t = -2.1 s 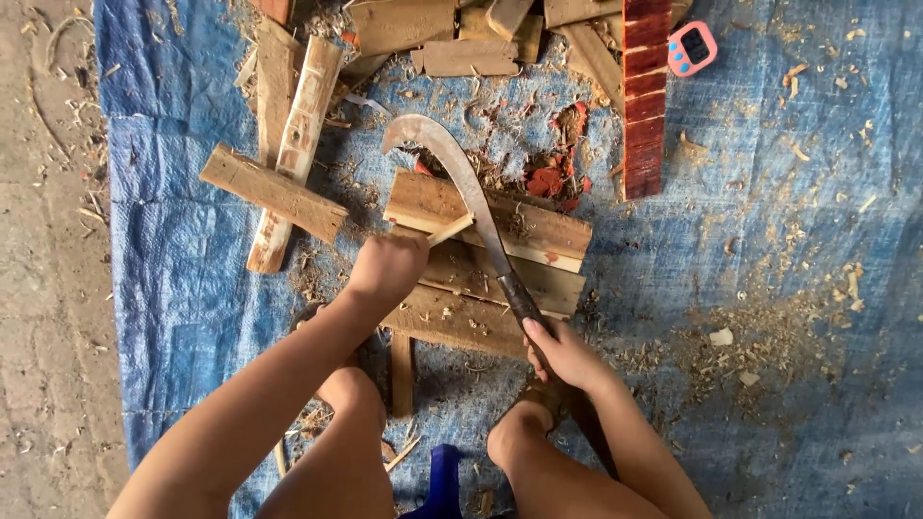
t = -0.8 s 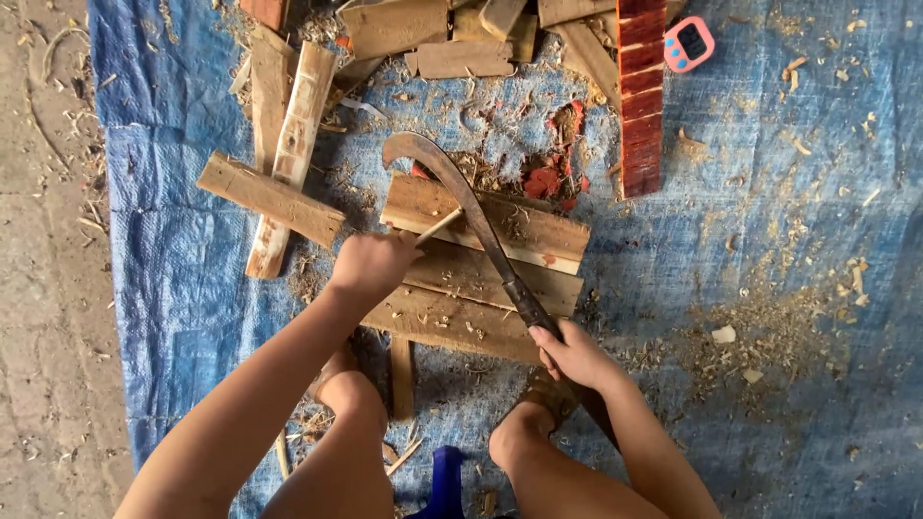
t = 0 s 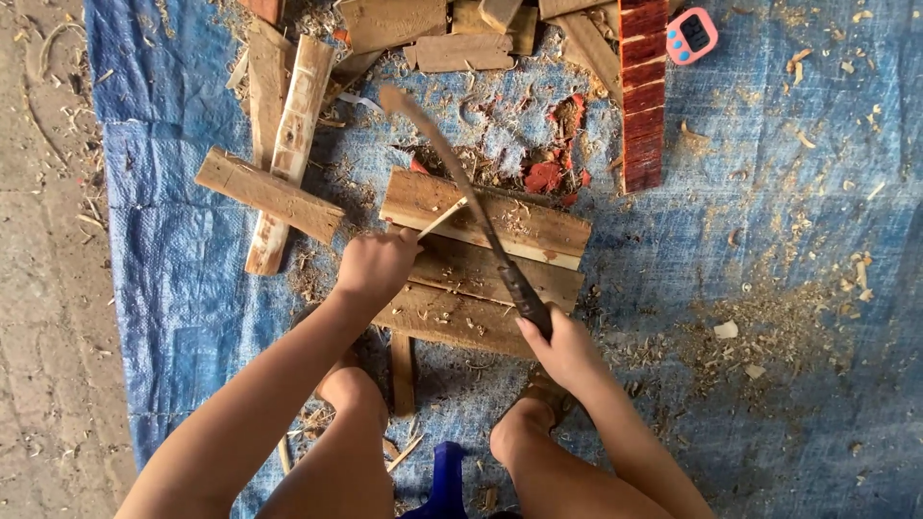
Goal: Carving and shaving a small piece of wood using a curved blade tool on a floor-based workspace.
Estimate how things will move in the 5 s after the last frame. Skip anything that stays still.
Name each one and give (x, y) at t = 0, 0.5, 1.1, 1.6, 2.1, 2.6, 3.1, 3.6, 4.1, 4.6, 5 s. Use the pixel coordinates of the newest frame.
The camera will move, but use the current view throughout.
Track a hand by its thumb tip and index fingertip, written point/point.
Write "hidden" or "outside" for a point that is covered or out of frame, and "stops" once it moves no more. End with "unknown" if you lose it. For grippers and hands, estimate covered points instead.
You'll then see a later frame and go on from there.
curved billhook knife: (509, 271) (534, 260) (505, 276) (522, 265) (506, 271) (510, 269) (528, 264) (529, 270) (505, 275) (501, 277) (511, 269)
left hand: (410, 247)/(398, 251) (402, 250)/(399, 253) (402, 251)/(400, 254) (413, 249)/(402, 252) (403, 252)/(400, 258) (404, 261)/(405, 267) (417, 261)/(397, 261) (406, 248)/(399, 222) (400, 251)/(392, 239) stops
right hand: (520, 321)/(536, 328) (545, 319)/(565, 317) (527, 324)/(532, 349) (540, 310)/(533, 341) (525, 320)/(547, 328) (525, 315)/(561, 305) (534, 317)/(531, 338) (538, 324)/(533, 341) (517, 328)/(536, 331) (516, 332)/(533, 337) (524, 330)/(547, 326)

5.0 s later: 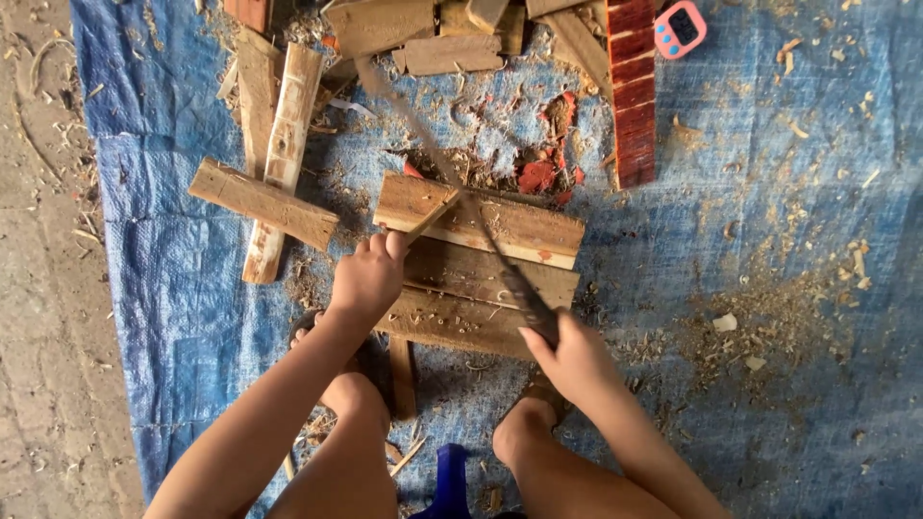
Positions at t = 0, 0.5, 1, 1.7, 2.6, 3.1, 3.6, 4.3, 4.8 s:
curved billhook knife: (509, 270) (507, 278) (504, 282) (508, 283) (512, 292) (541, 278) (502, 285) stops
right hand: (523, 330)/(546, 326) (531, 326)/(543, 341) (519, 337)/(537, 344) (532, 336)/(554, 329) (528, 345)/(547, 351) (545, 337)/(562, 329) (523, 336)/(538, 338) (519, 341)/(540, 333) (518, 342)/(540, 335)

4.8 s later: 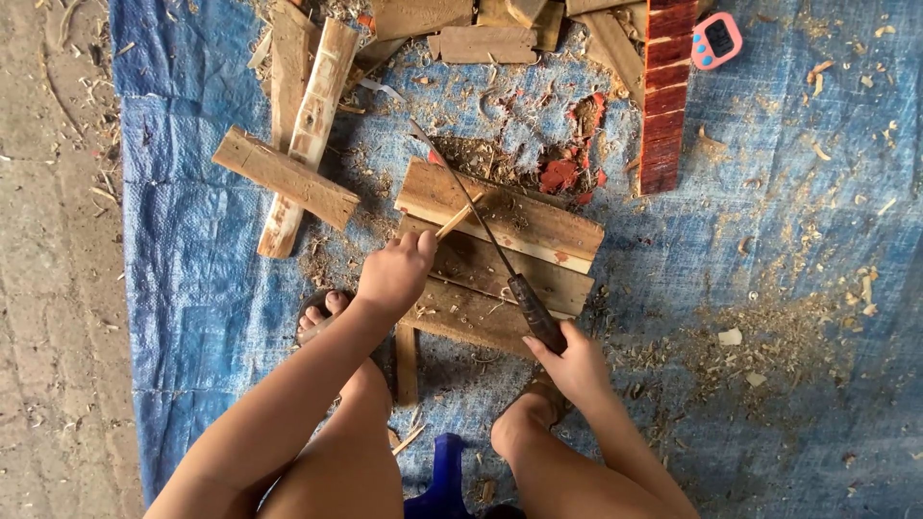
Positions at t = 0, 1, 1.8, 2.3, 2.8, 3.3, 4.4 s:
curved billhook knife: (515, 280) (524, 288) (511, 286) (535, 273) (512, 282) (561, 266) (550, 277)
small pale notched wood strip: (444, 231) (447, 230) (443, 231) (444, 231) (444, 233) (441, 231) (415, 239)
left hand: (419, 252)/(420, 250) (417, 252)/(418, 246) (433, 254)/(415, 254) (433, 254)/(415, 253) (434, 253)/(414, 252) (431, 257)/(411, 252) (435, 264)/(426, 246)
right hand: (526, 343)/(548, 338) (541, 336)/(555, 348) (528, 338)/(549, 341) (541, 329)/(559, 330) (536, 316)/(531, 351) (563, 322)/(565, 332) (558, 340)/(580, 350)

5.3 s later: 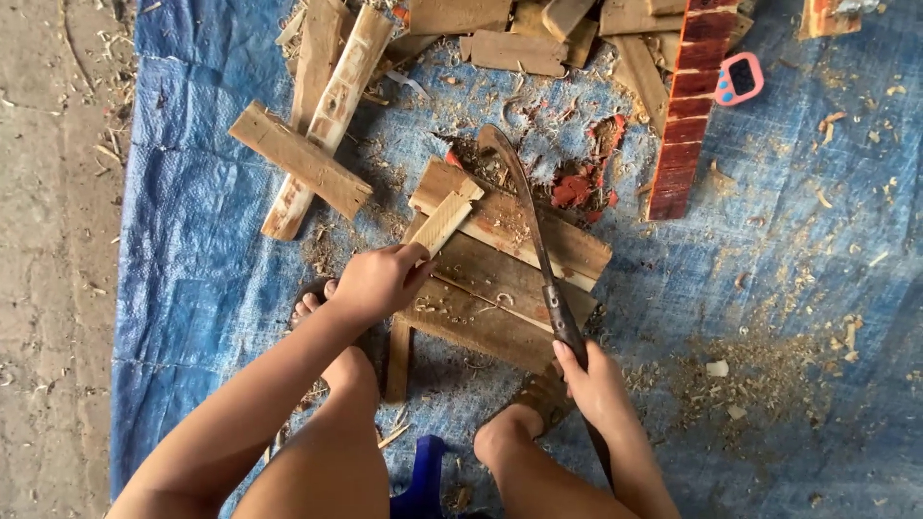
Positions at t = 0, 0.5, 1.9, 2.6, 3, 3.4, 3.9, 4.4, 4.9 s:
curved billhook knife: (551, 288) (562, 294) (556, 290) (594, 294) (587, 295) (589, 292) (577, 302) stops
short brown wood plank: (300, 159) (300, 159) (295, 156) (463, 248) (375, 182) (354, 192) stops
long pale plank with marks: (329, 123) (329, 123) (329, 123) (329, 123) (329, 123) (329, 123) (341, 101) (343, 88) (308, 13)
left hand: (425, 265)/(417, 264) (253, 161)/(239, 161) (298, 166)/(274, 151) (453, 258)/(454, 232) (365, 191)/(366, 164) (345, 180)/(348, 173) (350, 128)/(340, 113) (330, 129)/(309, 80) (309, 80)/(292, 67)

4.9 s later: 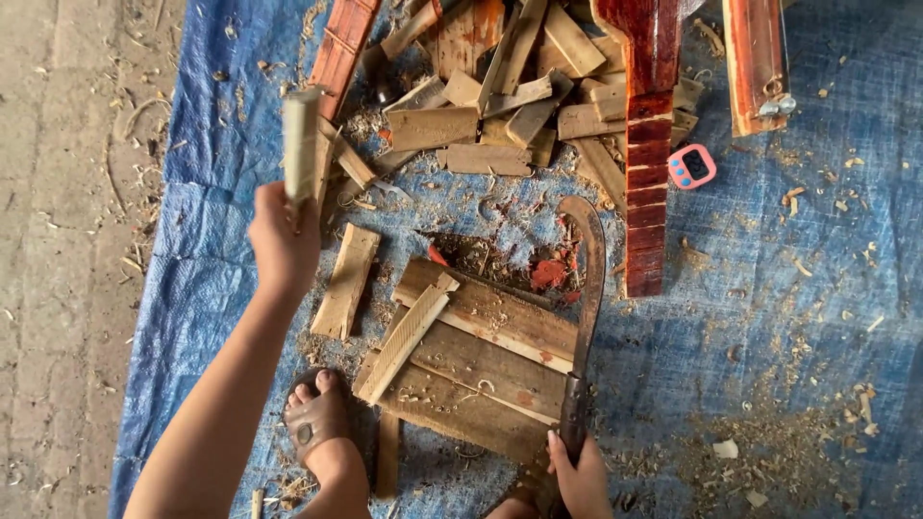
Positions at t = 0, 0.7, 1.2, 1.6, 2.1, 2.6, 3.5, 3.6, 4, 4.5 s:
curved billhook knife: (577, 375) (570, 370) (516, 399) (516, 410) (505, 417) (522, 400) (557, 376) (545, 383) (552, 384) (547, 390)
long pale plank with marks: (303, 166) (436, 392) (506, 390) (497, 412) (488, 410) (481, 397) (492, 399) (484, 400) (484, 405) (478, 408)
left hand: (313, 202)/(299, 195) (316, 303)/(321, 292) (389, 361)/(404, 352) (404, 400)/(395, 379) (399, 402)/(389, 387) (395, 404)/(386, 384) (401, 402)/(391, 387) (397, 401)/(387, 390) stops
right hand: (553, 438)/(554, 442) (552, 437)/(558, 441) (540, 476)/(538, 462) (546, 476)/(552, 463) (537, 481)/(545, 458) (544, 469)/(549, 455) (562, 447)/(578, 457) (559, 454)/(573, 449) (559, 454)/(570, 464) (556, 460)/(560, 469)

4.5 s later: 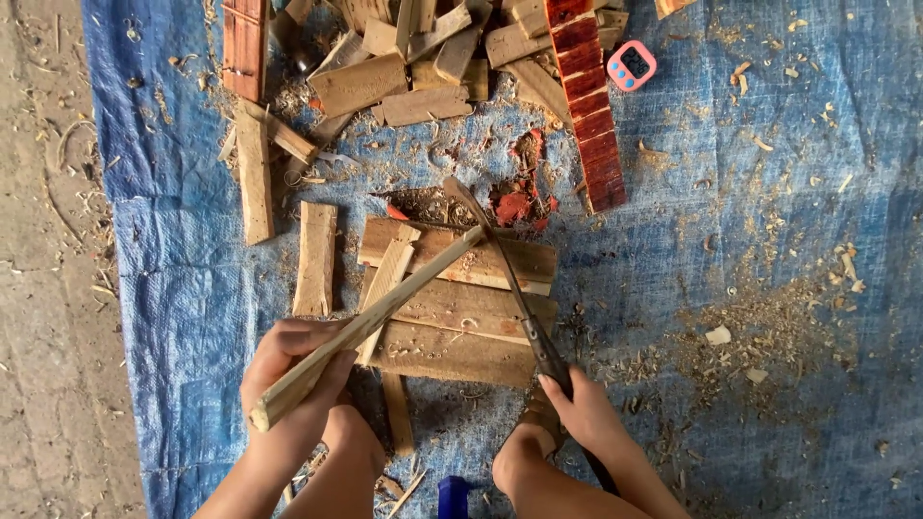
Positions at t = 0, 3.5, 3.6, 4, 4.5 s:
curved billhook knife: (526, 320) hidden (595, 235) (576, 248) (571, 242)
thin wide wood slat: hidden (323, 145) (373, 224) (411, 302) (456, 313)
left hand: (347, 353)/(329, 343) (166, 84)/(150, 71) (254, 189)/(229, 189) (338, 285)/(341, 277) (375, 306)/(382, 301)

